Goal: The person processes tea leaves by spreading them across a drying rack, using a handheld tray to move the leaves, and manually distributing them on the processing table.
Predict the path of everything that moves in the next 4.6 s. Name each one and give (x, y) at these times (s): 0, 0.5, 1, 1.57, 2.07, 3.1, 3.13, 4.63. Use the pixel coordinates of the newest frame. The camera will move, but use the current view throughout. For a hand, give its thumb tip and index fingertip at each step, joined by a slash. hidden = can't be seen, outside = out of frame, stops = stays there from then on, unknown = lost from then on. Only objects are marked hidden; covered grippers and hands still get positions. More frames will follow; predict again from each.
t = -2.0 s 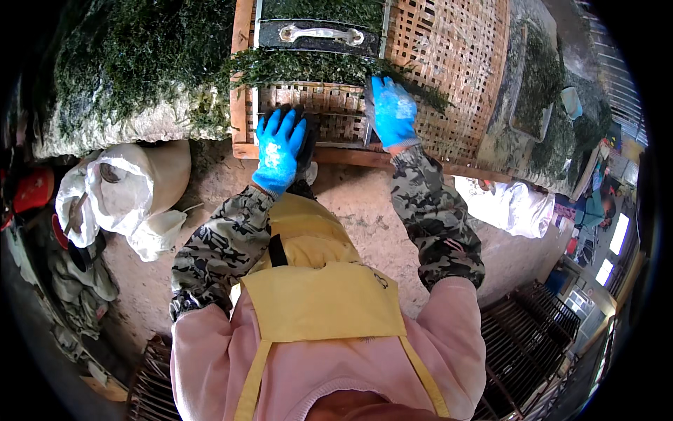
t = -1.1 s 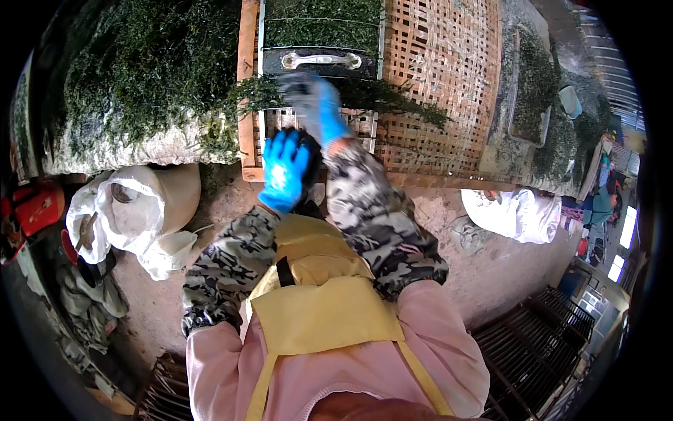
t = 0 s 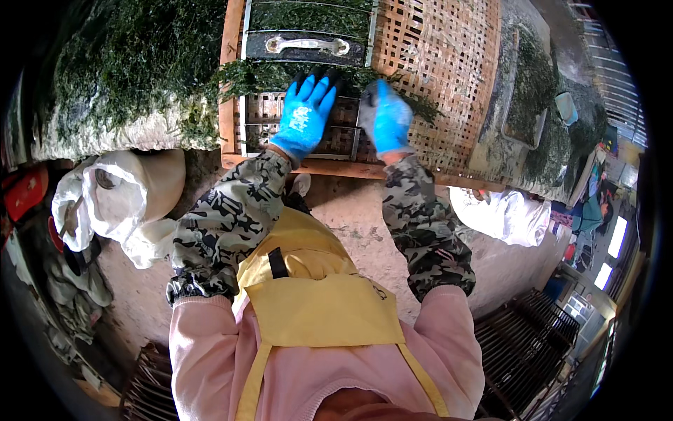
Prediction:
bunch of long green leaves: (303, 76) (300, 79) (295, 76) (295, 77) (287, 77) (299, 74) (301, 74) (314, 80)
left hand: (325, 109)/(337, 85) (337, 114)/(351, 92) (339, 117)/(349, 102) (194, 86)/(236, 65) (232, 108)/(224, 71) (239, 60)/(229, 38) (245, 71)/(232, 45) (281, 203)/(288, 185)
right hand: (362, 100)/(371, 87) (374, 89)/(377, 67) (345, 60)/(341, 45) (349, 59)/(334, 60) (314, 108)/(318, 75) (260, 98)/(262, 86) (262, 98)/(263, 86) (291, 70)/(272, 81)

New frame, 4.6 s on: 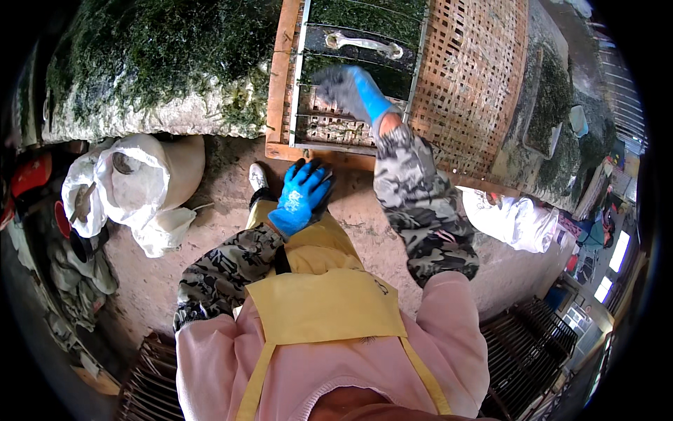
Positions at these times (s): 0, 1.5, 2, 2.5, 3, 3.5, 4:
black press plate with white handle: (362, 47) (340, 67) (391, 92) stops
left hand: (323, 194)/(332, 177) (279, 135)/(277, 118) (236, 98)/(219, 69) (214, 7)/outside unknown
right hand: (345, 66)/(324, 73) (349, 63)/(343, 51) (352, 75)/(349, 55) (324, 70)/(331, 48) outside unknown

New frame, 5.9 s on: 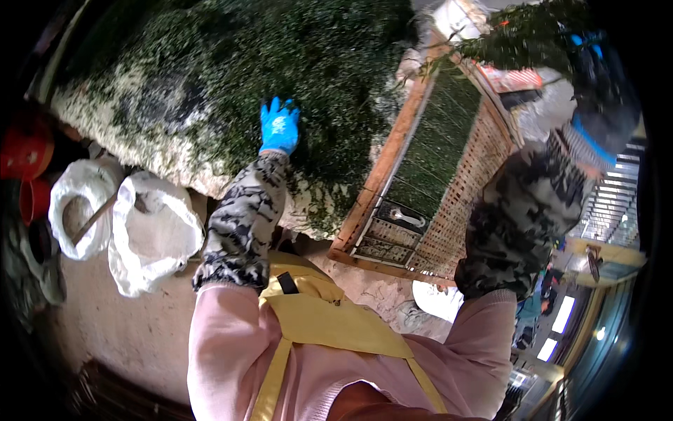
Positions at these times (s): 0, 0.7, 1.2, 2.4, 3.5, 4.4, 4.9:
bunch of long green leaves: (531, 37) (432, 73) (555, 144) (354, 213) (391, 234) (394, 235) (380, 230)
left hand: (296, 125)/(298, 111) (312, 111)/(318, 107) (264, 93)/(295, 77) (348, 216)/(346, 215) (367, 252)/(380, 238) (360, 284)/(367, 275) (355, 247)/(363, 231)
right hand: (590, 66)/(576, 40) (507, 68)/(487, 43) (605, 143)/(604, 117) (384, 218)/(384, 211) (410, 259)/(413, 255) (380, 221)/(371, 217) (420, 234)/(417, 229)

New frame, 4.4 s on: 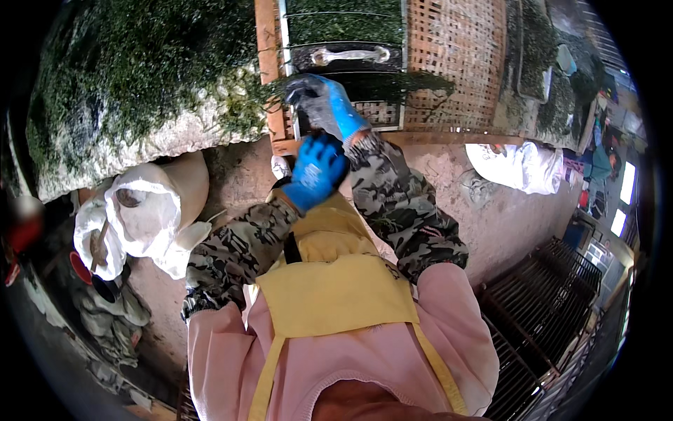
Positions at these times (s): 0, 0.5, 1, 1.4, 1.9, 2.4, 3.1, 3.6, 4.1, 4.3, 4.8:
bunch of long green leaves: (357, 86) (344, 90) (339, 89) (339, 89) (339, 89) (339, 89) (339, 89) (345, 85) (343, 85) stops
handful of chopped green leaves: hidden hidden (528, 66) (563, 79) (567, 56) (345, 75) hidden hidden hidden hidden hidden
left hand: (339, 170)/(344, 155) (316, 124)/(313, 100) (297, 125)/(288, 107) (291, 129)/(282, 108) (308, 128)/(304, 102) (325, 171)/(325, 155) (325, 143)/(324, 125) (343, 142)/(340, 118) (377, 121)/(382, 97) (384, 115)/(392, 91) (382, 112)/(390, 95)
right hand: (315, 77)/(300, 78) (399, 72)/(391, 67) (521, 69)/(526, 70) (564, 75)/(565, 71) (570, 73)/(571, 62) (334, 89)/(339, 74) (389, 102)/(389, 91) (386, 69)/(376, 66) (427, 77)/(418, 67) (411, 93)/(413, 69) (381, 87)/(381, 75)

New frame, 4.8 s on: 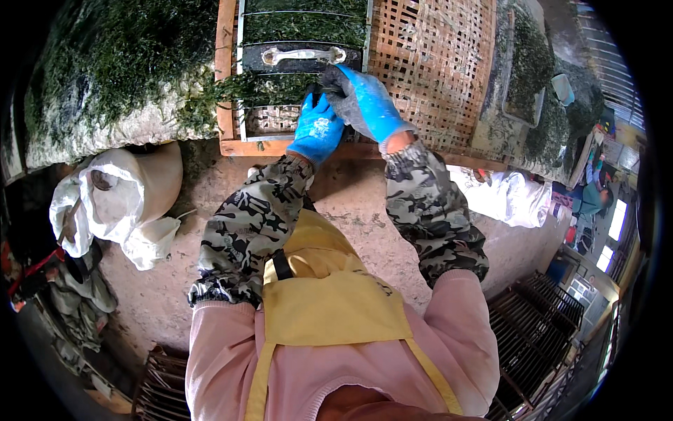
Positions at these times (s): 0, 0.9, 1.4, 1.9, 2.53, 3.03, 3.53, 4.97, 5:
bunch of long green leaves: (294, 89) (285, 86) (275, 88) (296, 86) (310, 86) (304, 88) (293, 89) stops
left hand: (340, 119)/(350, 101) (193, 107)/(193, 95) (235, 100)/(241, 73) (264, 93)/(261, 88) (243, 88)/(217, 68) (249, 102)/(240, 78) (282, 142)/(285, 118) (255, 215)/(261, 195) (255, 215)/(261, 195)
right hand: (332, 89)/(334, 77) (309, 113)/(309, 102) (277, 107)/(281, 86) (266, 111)/(263, 91) (259, 107)/(256, 87) (375, 108)/(373, 98) (319, 88)/(303, 95) (274, 86)/(274, 77) (289, 84)/(287, 74)

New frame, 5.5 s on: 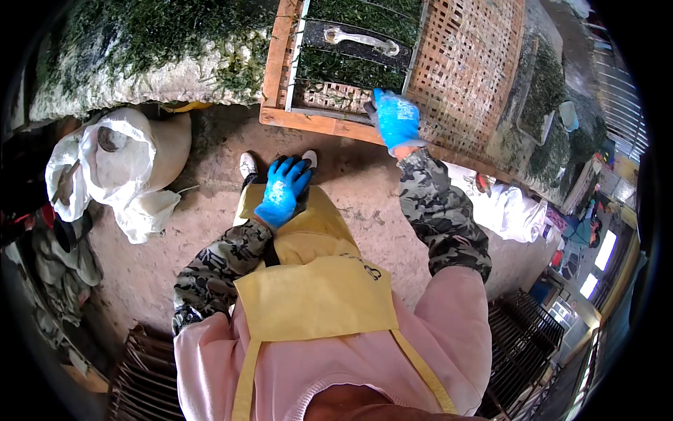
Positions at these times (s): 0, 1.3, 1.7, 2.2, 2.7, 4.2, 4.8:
left hand: (302, 187)/(311, 171) (323, 178)/(327, 160) (318, 157)/(323, 137) (325, 167)/(330, 146) (305, 95)/(310, 75) (303, 101)/(304, 77) (301, 102)/(302, 77)
right hand: (369, 106)/(377, 97) (309, 68)/(312, 57) (317, 70)/(319, 46) (314, 66)/(312, 59) (325, 63)/(326, 45) (350, 71)/(346, 66) (397, 65)/(393, 59)

